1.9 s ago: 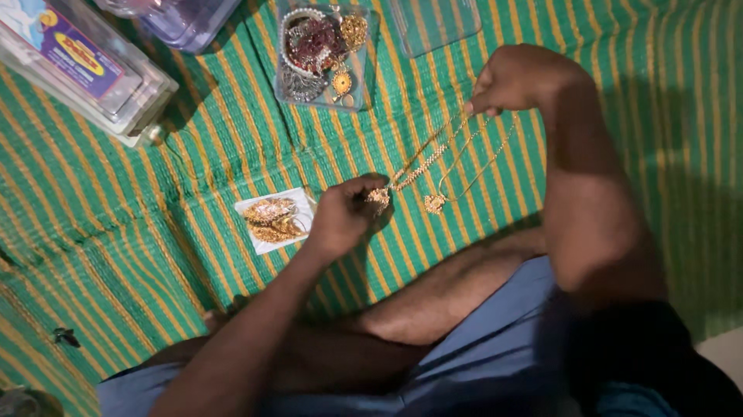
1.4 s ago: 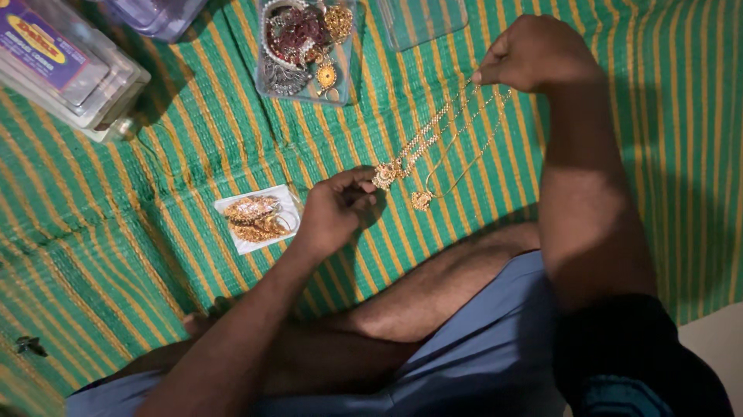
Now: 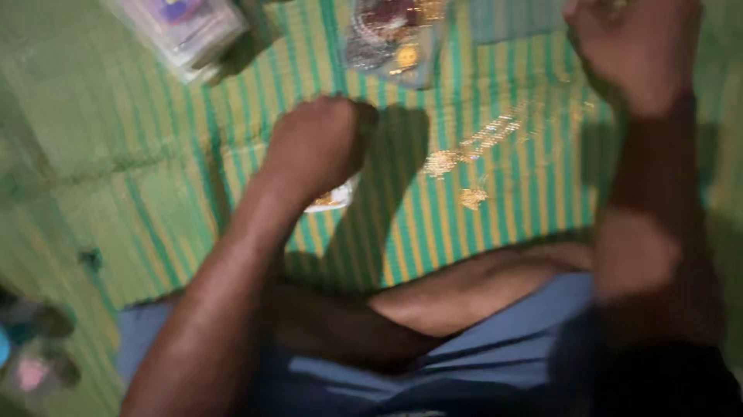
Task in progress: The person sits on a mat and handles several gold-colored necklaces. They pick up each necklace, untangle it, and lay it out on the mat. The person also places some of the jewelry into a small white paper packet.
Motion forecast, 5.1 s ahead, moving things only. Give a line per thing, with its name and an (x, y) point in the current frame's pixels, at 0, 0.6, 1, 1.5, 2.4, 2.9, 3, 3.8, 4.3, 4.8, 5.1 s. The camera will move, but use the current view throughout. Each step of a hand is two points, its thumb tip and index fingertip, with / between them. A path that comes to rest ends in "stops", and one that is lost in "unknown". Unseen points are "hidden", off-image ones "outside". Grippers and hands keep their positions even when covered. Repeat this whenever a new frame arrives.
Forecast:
gold smooth-chain necklace with ornate pendant: (337, 188) (337, 188) (337, 188) (343, 174) (411, 129) (448, 135) (440, 140) (434, 141) (438, 136) (459, 152) (462, 159)
small white packet: (332, 198) (332, 198) (325, 185) (323, 178) (289, 202) stops
gold choker with dark green beads: hidden hidden hidden (316, 171) (300, 176) stops
left hand: (351, 134)/(366, 126) (319, 140)/(315, 122) (317, 129)/(315, 125) (312, 139)/(315, 124) (369, 133)/(375, 85) (377, 102)/(390, 105) (374, 96)/(389, 93) (348, 73)/(379, 57) (335, 97)/(391, 79) (397, 123)/(394, 111) (351, 79)/(356, 89)
right hand: (587, 12)/(595, 4) (366, 180)/(381, 178) (361, 182)/(354, 181) (368, 180)/(360, 181) (408, 122)/(399, 101) (471, 79)/(447, 51) (472, 74)/(448, 51) (484, 95)/(453, 54) (498, 85)/(463, 29) (507, 100)/(462, 50) (503, 109)/(456, 60)

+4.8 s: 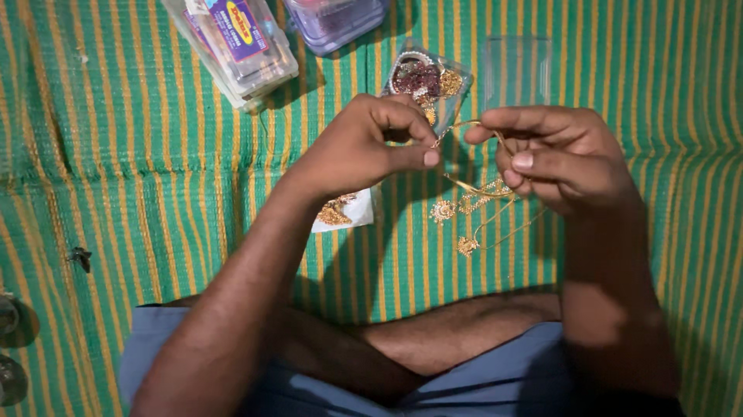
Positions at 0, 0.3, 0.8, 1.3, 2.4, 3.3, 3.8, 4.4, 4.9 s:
gold smooth-chain necklace with ornate pendant: (479, 189) (487, 192) (491, 192) (482, 184) (451, 129) (403, 183) (409, 147) (423, 146) (436, 138)
left hand: (439, 159)/(436, 150) (420, 118)/(421, 126) (426, 125)/(424, 132) (420, 122)/(440, 109) (437, 143)/(464, 134) (381, 80)/(382, 93) (382, 191)/(381, 195) (423, 152)/(435, 132) (425, 147)/(428, 128)
right hand: (521, 153)/(492, 114) (520, 158)/(488, 119) (535, 163)/(501, 115) (512, 147)/(487, 105) (459, 126)/(460, 93) (421, 190)/(400, 165) (444, 146)/(436, 131) (444, 161)/(431, 158) (443, 162)/(461, 73)

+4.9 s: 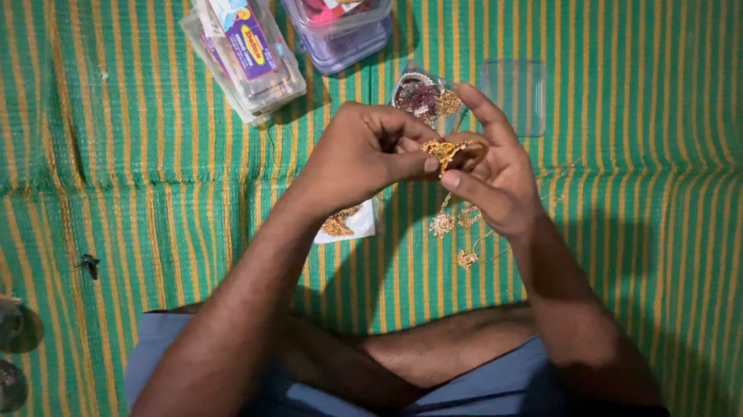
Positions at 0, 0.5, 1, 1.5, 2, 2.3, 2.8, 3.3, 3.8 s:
gold smooth-chain necklace with ornate pendant: (442, 153) (442, 148) (448, 196) (454, 204) (461, 198) (460, 197) (460, 197) (465, 197) (470, 198)
left hand: (432, 161)/(434, 143) (427, 154)/(426, 137) (428, 197)/(427, 188) (428, 215)/(432, 220) (429, 215)/(433, 219) (430, 219)/(433, 219) (430, 219)/(433, 220) (436, 234)/(447, 216) (418, 249)/(442, 227)
right hand: (449, 176)/(467, 91) (480, 174)/(460, 158) (505, 174)/(506, 183) (501, 184)/(505, 181) (519, 180)/(515, 173) (538, 180)/(533, 169) (525, 180)/(529, 174) (528, 181)/(530, 176) (528, 165)/(529, 157)

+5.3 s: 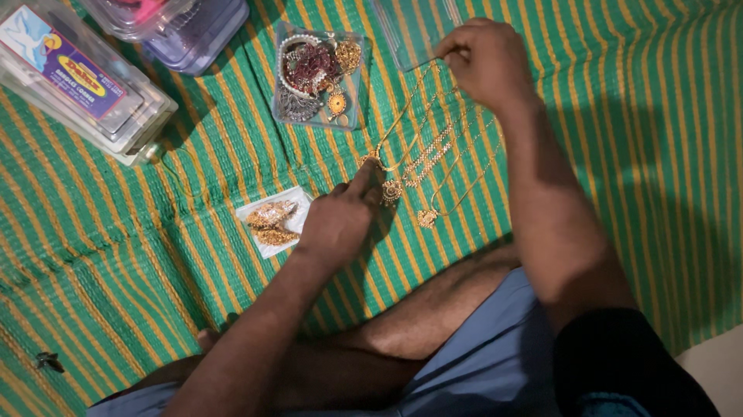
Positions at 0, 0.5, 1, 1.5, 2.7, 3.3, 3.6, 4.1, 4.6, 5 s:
gold smooth-chain necklace with ornate pendant: (388, 142) (388, 142) (351, 166) stops
small white packet: (274, 221) (274, 221) (274, 221) (276, 219) (261, 211) (194, 243) stops
gold choker with dark green beads: (271, 214) (271, 214) (271, 214) hidden (346, 186) (317, 186) (308, 183) (294, 176) (302, 175) (300, 166)
gold filigree choker: (276, 235) (276, 235) (276, 235) (267, 234) (341, 193) (309, 203) (303, 202) (294, 201) (290, 212) (290, 212)
clear plastic lid: (418, 29) outside stops
left hand: (357, 216)/(373, 190) (362, 218)/(373, 188) (234, 164)/(238, 164) (257, 197)/(258, 186) (243, 208)/(248, 172) (281, 194)/(264, 165) (329, 218)/(317, 176) (274, 184)/(262, 180) (275, 199)/(280, 192) (258, 191)/(265, 185)
right hand: (447, 55)/(441, 52) (445, 77)/(444, 70) (448, 88)/(457, 79) (315, 208)/(318, 202) (324, 155)/(305, 154) (299, 156)/(273, 156) (316, 132)/(280, 154) (312, 144)/(301, 148) (332, 185)/(295, 128) (360, 144)/(341, 150)

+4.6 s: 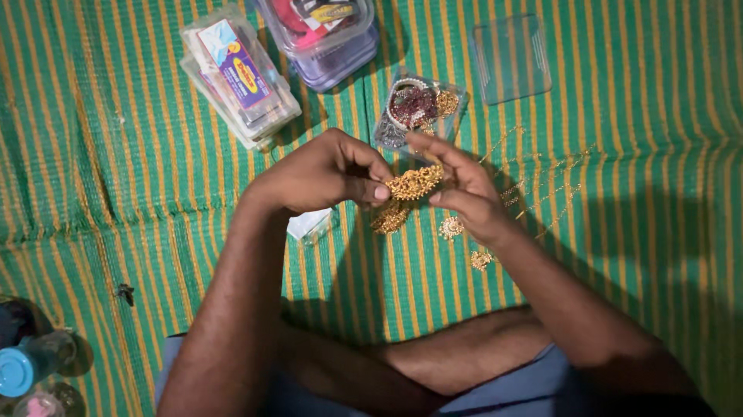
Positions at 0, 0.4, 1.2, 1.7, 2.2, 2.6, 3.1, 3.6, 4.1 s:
gold choker with dark green beads: (414, 182) (416, 174) (436, 176) (467, 166) (478, 158) (461, 164) (465, 149) (468, 141) (468, 140)
left hand: (388, 194)/(392, 190) (384, 181)/(388, 179) (411, 190)/(409, 169) (405, 181)/(415, 166) (390, 167)/(381, 178) (376, 162)/(372, 164) (368, 161)/(367, 154) (364, 157)/(366, 151) (365, 155)/(366, 150)
right hand: (433, 199)/(419, 143) (466, 172)/(447, 173) (490, 173)/(493, 177) (531, 155)/(531, 161) (550, 143)/(557, 148) (553, 155)/(542, 155) (558, 146)/(553, 136) (560, 143)/(557, 130) (560, 140)/(559, 128)

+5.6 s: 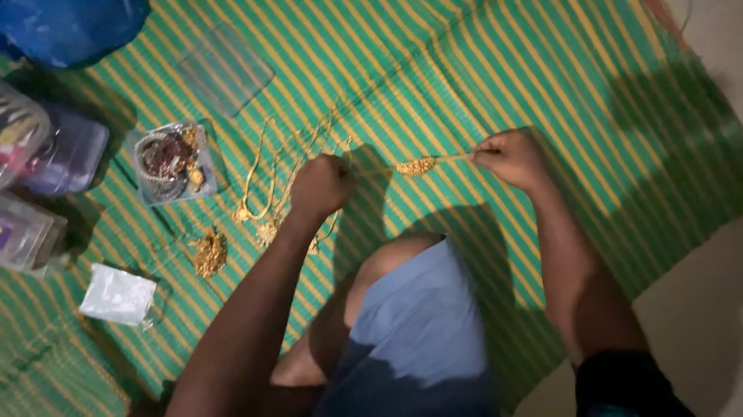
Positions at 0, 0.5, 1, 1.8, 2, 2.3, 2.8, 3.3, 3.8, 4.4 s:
gold choker with dark green beads: (416, 167) (420, 143) (402, 141) stops
gold filigree choker: (210, 253) (210, 253) (210, 253) (210, 253) (198, 244) (185, 226) (204, 242) (201, 239) (189, 231) (179, 242)
left hand: (348, 174)/(347, 174) (353, 139)/(350, 141) (266, 145)/(263, 126) (163, 269)/(156, 269) (161, 249)/(159, 249) (145, 251)/(146, 245) (123, 262)/(135, 262) (98, 277)/(104, 249) (75, 273)/(83, 252) (79, 275)/(76, 259)
right hand: (476, 158)/(478, 156) (477, 144)/(480, 143) (482, 142)/(487, 135) (126, 286)/(114, 256) (168, 268)/(165, 248) (162, 248)/(122, 206) (204, 220)/(190, 227) (230, 196)/(217, 192) (233, 182)/(219, 181) (217, 191)/(202, 183)

